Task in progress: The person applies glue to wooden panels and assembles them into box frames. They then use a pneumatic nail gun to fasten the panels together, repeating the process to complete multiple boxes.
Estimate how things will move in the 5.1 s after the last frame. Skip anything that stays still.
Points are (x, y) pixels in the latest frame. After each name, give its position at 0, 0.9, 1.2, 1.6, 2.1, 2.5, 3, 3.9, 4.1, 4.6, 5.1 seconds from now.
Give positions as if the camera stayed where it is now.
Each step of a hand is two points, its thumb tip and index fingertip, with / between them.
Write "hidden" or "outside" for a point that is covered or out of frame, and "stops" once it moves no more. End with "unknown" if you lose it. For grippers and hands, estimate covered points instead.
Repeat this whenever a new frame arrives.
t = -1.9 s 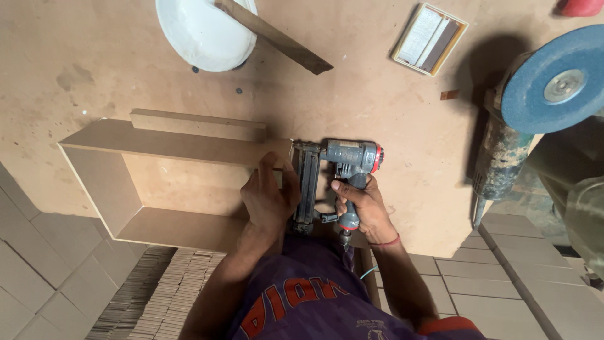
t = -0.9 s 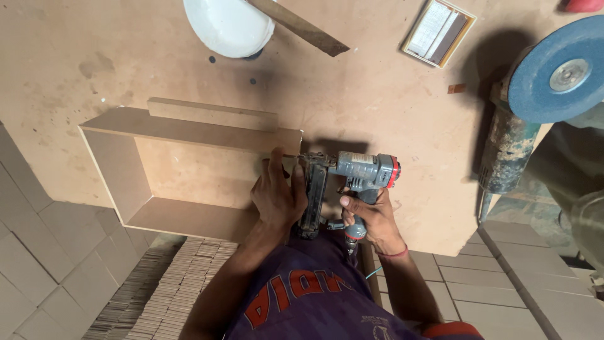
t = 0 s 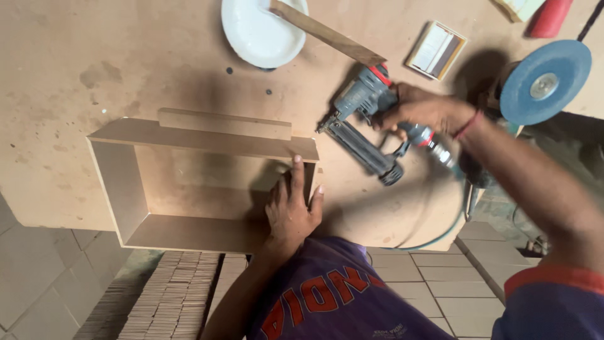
grey and red pneumatic nail gun: (370, 113) (351, 98) (356, 102) (362, 106) (368, 111) (371, 103) (339, 120) (285, 100) (207, 59) (134, 54) (139, 56)
rectangular wooden box frame: (206, 187) (207, 188) (210, 189) (211, 190) (215, 190) (215, 184) (179, 170) (165, 150) (171, 149) (198, 145) (205, 144)
left hand: (320, 188)/(296, 156) (319, 189)/(299, 158) (321, 190)/(301, 160) (321, 192)/(302, 162) (324, 192)/(304, 161) (324, 187)/(303, 155) (119, 135)/(46, 106) (60, 126)/(19, 82) (66, 128)/(33, 85) (93, 134)/(75, 104) (100, 133)/(85, 104)
right hand: (379, 130)/(375, 125) (366, 108)/(368, 105) (374, 112)/(371, 109) (379, 121)/(388, 117) (385, 129)/(386, 126) (385, 121)/(392, 119) (340, 143)/(357, 130) (281, 135)/(294, 109) (201, 94)/(223, 85) (144, 59)/(138, 49) (146, 61)/(149, 56)

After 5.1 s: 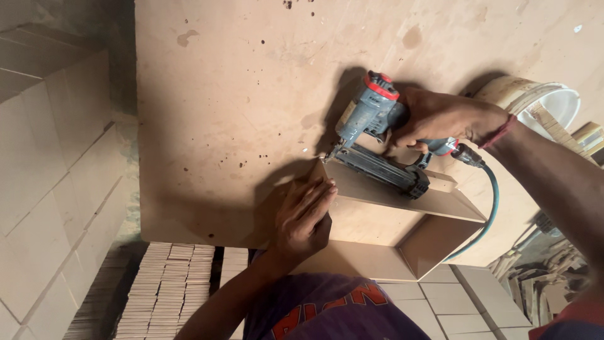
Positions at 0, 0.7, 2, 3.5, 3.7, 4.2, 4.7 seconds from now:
grey and red pneumatic nail gun: (377, 128) (387, 133) (468, 209) (340, 150) (341, 151) (344, 162) (337, 168)
rectangular wooden box frame: (389, 223) (389, 221) (388, 294) (438, 277) stops
left hand: (322, 211)/(334, 189) (324, 207)/(332, 187) (318, 210)/(301, 176) (301, 100)/(344, 105) (303, 103)/(344, 110) (310, 111)/(352, 127) (305, 114)/(326, 124)
right hand: (393, 146)/(395, 138) (401, 157)/(406, 148) (509, 210)/(467, 201) (274, 170)/(337, 157) (273, 172)/(340, 158) (271, 178)/(345, 168) (261, 188)/(338, 176)

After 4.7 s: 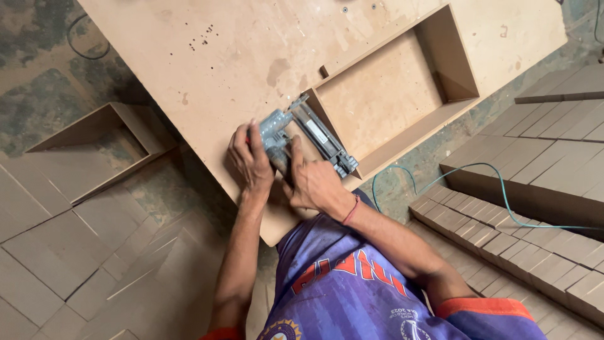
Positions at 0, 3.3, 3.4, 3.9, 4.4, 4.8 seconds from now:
grey and red pneumatic nail gun: (294, 134) (443, 179) (443, 179) (449, 181) (468, 185) (420, 193)
rectangular wooden box frame: (393, 93) hidden hidden (401, 125) (412, 127) (406, 128)
right hand: (287, 185)/(301, 136) (441, 189)/(433, 180) (441, 189)/(434, 181) (446, 193)/(439, 183) (467, 201)/(458, 196) (406, 216)/(422, 189)

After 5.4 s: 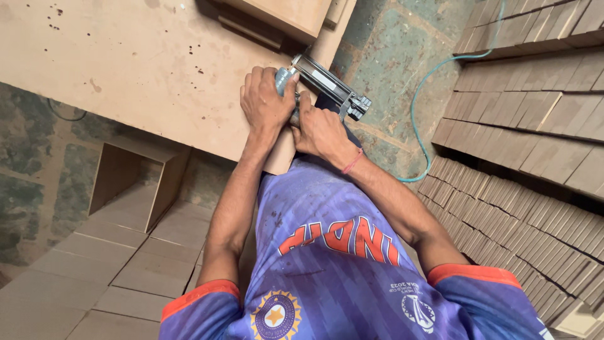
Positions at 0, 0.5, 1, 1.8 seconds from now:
grey and red pneumatic nail gun: (310, 89) (310, 84) (310, 82) (393, 65)
left hand: (296, 77)/(279, 77) (296, 77)/(278, 73) (294, 76)/(276, 71) (279, 82)/(275, 74)
right hand: (295, 128)/(307, 91) (297, 131)/(307, 90) (298, 134)/(308, 89) (403, 82)/(425, 39)

